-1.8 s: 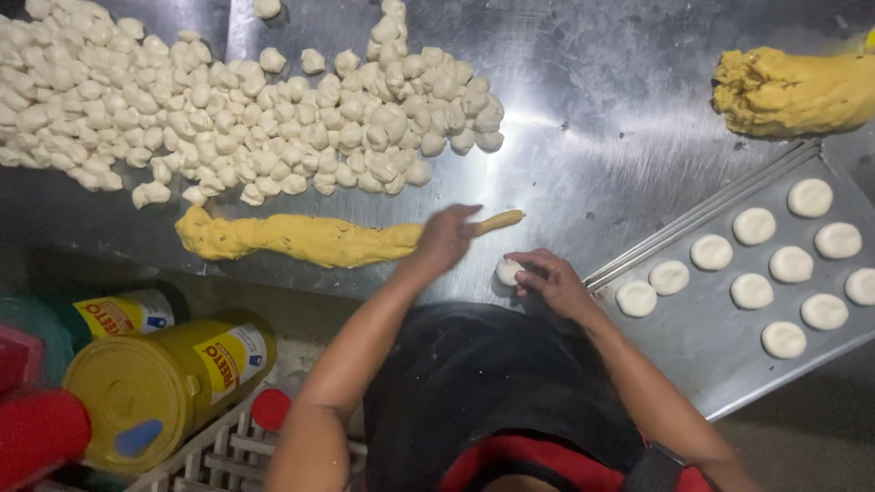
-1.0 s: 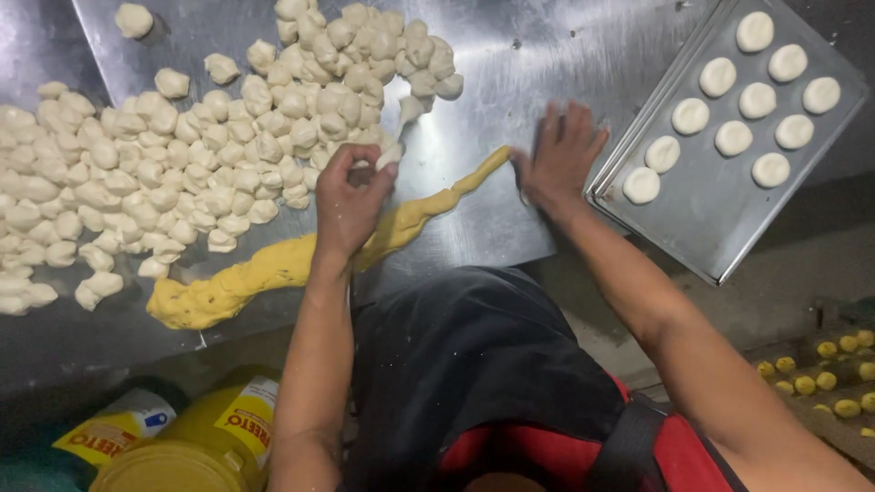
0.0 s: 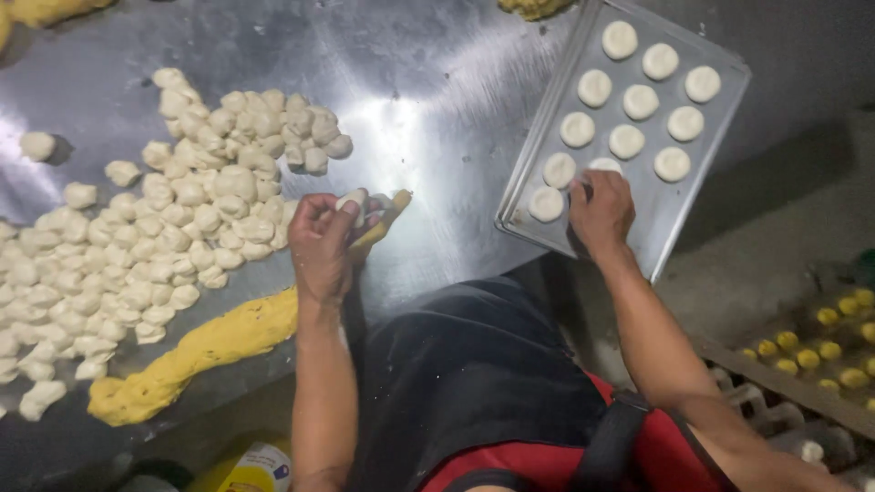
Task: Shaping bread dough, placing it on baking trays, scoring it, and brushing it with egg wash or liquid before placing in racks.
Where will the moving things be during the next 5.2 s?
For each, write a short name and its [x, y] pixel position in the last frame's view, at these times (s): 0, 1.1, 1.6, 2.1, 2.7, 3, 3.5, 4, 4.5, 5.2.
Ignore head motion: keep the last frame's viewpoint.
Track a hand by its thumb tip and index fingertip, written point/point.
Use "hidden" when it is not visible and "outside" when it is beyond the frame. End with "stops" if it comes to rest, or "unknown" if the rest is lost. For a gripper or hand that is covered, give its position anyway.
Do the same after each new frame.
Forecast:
white filled dough round: [353, 206] [212, 324] [307, 331] [294, 292] [341, 219] [368, 218] [420, 242] [432, 238] [434, 228] [529, 231]
white filled dough round: hidden hidden hidden hidden hidden hidden hidden hidden [237, 249] [294, 265]
small yellow filling piece: hidden hidden hidden [389, 176] [306, 243] [331, 238] hidden hidden hidden hidden
left hand: [353, 205]/[341, 204] [169, 348]/[176, 325] [296, 344]/[284, 335] [279, 302]/[272, 294] [301, 257]/[304, 224] [328, 234]/[329, 219] [395, 237]/[394, 210] [298, 160]/[280, 147] [254, 253]/[233, 255] [296, 265]/[295, 254]
right hand: [570, 183]/[583, 168] [400, 212]/[380, 202] [391, 217]/[387, 214] [398, 176]/[386, 169] [314, 247]/[308, 223] [335, 253]/[320, 219] [411, 250]/[400, 234] [424, 235]/[422, 227] [394, 188]/[407, 168] [518, 242]/[520, 224]

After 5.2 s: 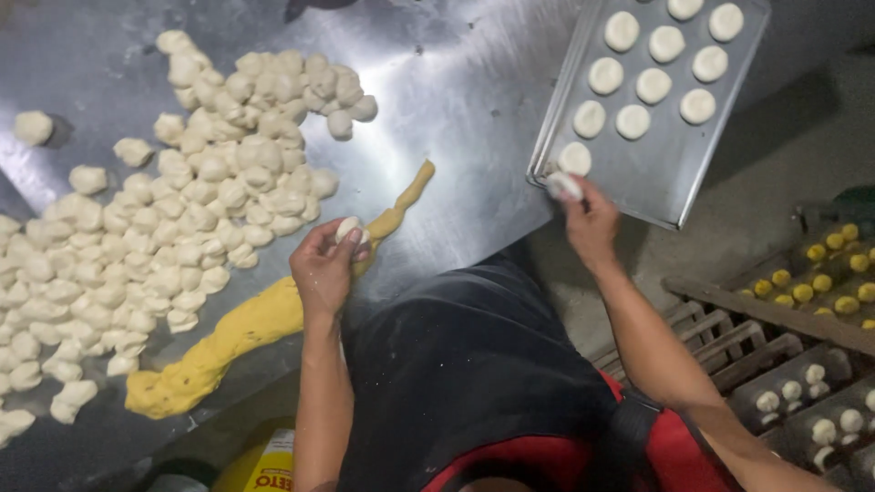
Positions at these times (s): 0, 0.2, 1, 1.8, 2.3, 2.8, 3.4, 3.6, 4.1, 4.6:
white filled dough round: [565, 186] [614, 159] stops
white filled dough round: [350, 231] [414, 206] [350, 310] [335, 215] [417, 184] [466, 186] [462, 194] [456, 192] [450, 198] [666, 150]
white filled dough round: hidden hidden hidden hidden hidden hidden hidden [340, 172] [280, 255] [389, 203]
small yellow filling piece: hidden hidden hidden [380, 204] [427, 176] hidden hidden hidden hidden hidden
left hand: [353, 231]/[349, 220] [414, 210]/[407, 201] [353, 305]/[335, 295] [356, 217]/[347, 192] [425, 174]/[419, 164] [452, 183]/[447, 159] [346, 134]/[331, 123] [350, 176]/[334, 170] [284, 259]/[259, 246] [392, 212]/[391, 191]
right hand: [566, 193]/[567, 175] [602, 183]/[623, 154] [425, 199]/[417, 185] [390, 216]/[376, 194] [434, 186]/[424, 156] [475, 183]/[459, 169] [463, 189]/[464, 181] [454, 193]/[464, 182] [426, 157]/[442, 109] [656, 158]/[664, 143]

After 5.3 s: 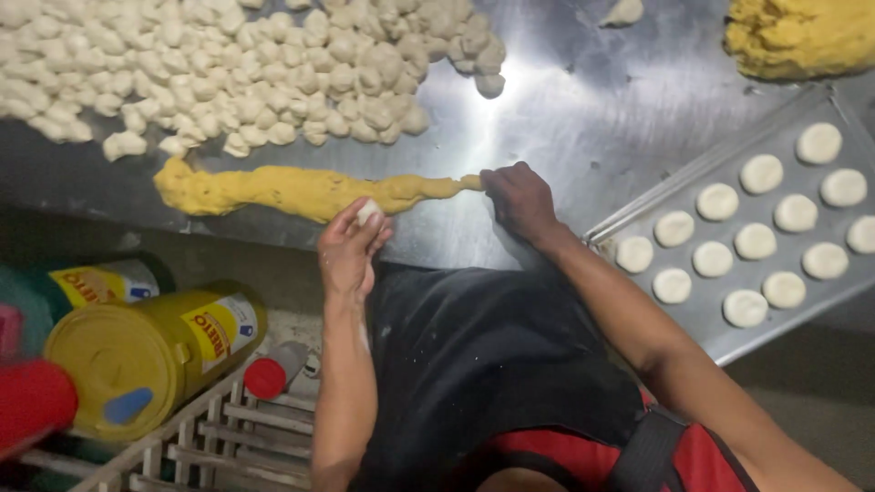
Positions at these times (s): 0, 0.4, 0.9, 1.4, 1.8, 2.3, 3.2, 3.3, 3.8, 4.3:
white filled dough round: [368, 212] [353, 204] [429, 138] [510, 169] [555, 191] [540, 229] [518, 217] [517, 220] [580, 289] [706, 332]
small yellow filling piece: hidden hidden [449, 153] [517, 172] hidden hidden hidden hidden hidden hidden
left hand: [377, 219]/[368, 200] [347, 208]/[342, 194] [425, 155]/[429, 128] [510, 166]/[510, 160] [544, 181]/[558, 171] [500, 199]/[502, 183] [383, 164]/[379, 137] [390, 163]/[387, 138] [429, 184]/[435, 168] [611, 221]/[609, 205]
right hand: [489, 202]/[483, 175] [461, 186]/[460, 174] [457, 170]/[455, 145] [518, 175]/[519, 151] [562, 199]/[559, 176] [552, 225]/[543, 214] [511, 172]/[551, 137] [516, 180]/[553, 144] [583, 294]/[590, 284] [707, 335]/[715, 328]

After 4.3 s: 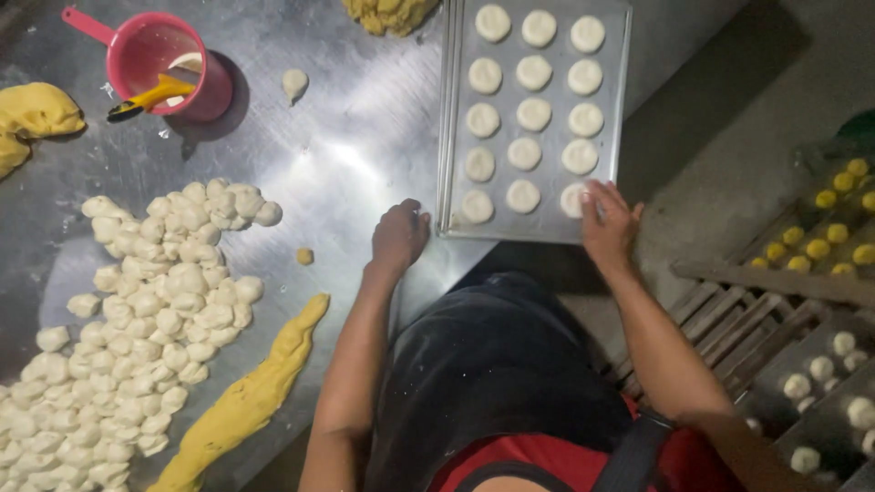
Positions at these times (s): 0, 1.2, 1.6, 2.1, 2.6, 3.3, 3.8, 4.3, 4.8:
white filled dough round: [576, 200] [519, 239] stops
metal baking tray: [533, 115] [458, 174] [457, 181] [461, 177] [461, 166] stops
left hand: [430, 213]/[419, 202] [376, 274]/[371, 277] [364, 279]/[361, 276] [400, 282]/[382, 281] [446, 134]/[397, 77] [461, 109]/[417, 67] [499, 112]/[464, 65] [433, 156]/[422, 110] [447, 186]/[419, 132]
right hand: [577, 201]/[579, 189] [513, 192]/[530, 179] [518, 202]/[531, 202] [539, 215]/[534, 219] [472, 115]/[494, 61] [475, 124]/[493, 74] [479, 148]/[494, 109] [432, 159]/[445, 107] [436, 167]/[442, 122]

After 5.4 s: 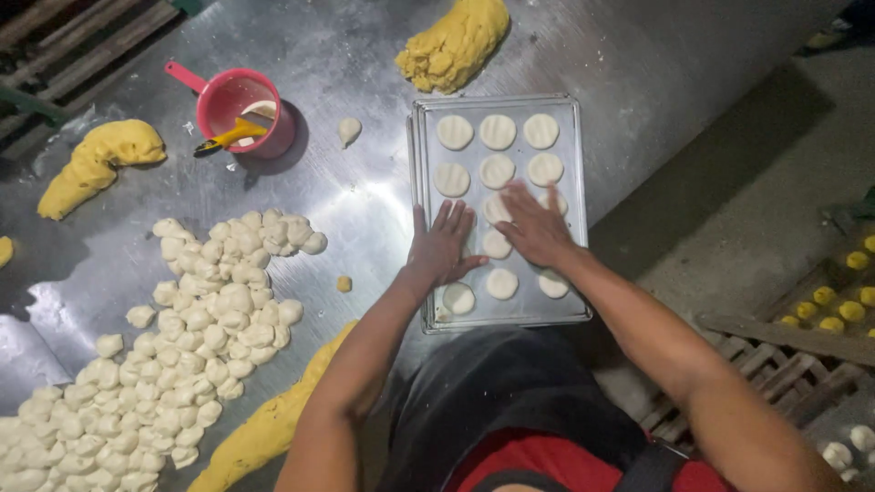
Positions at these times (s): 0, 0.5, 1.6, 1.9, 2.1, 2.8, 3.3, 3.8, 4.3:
left hand: [486, 266]/[466, 213] [495, 299]/[475, 246] [471, 350]/[465, 283] [463, 360]/[461, 300] [452, 343]/[447, 306] [231, 447]/[205, 431] outside outside outside
right hand: [497, 226]/[504, 193] [538, 233]/[550, 196] [473, 327]/[485, 281] [492, 295]/[492, 279] [463, 251]/[485, 209] [443, 266]/[455, 219] [341, 351]/[335, 318] [239, 438]/[226, 417] [218, 461]/[214, 447]

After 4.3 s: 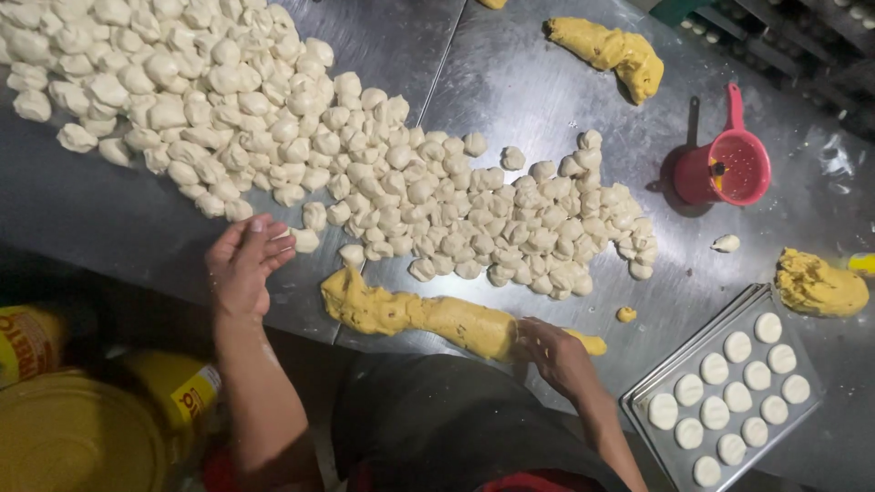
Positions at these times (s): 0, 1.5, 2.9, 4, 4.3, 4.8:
left hand: [256, 223]/[266, 218] [291, 225]/[297, 224] [542, 309]/[532, 300] [426, 365]/[401, 366] [437, 354]/[412, 366] [441, 360]/[409, 372]
right hand: [524, 339]/[519, 322] [532, 336]/[531, 308] [685, 319]/[692, 304] [730, 262]/[742, 261] [710, 259]/[727, 240] [751, 181]/[741, 181]

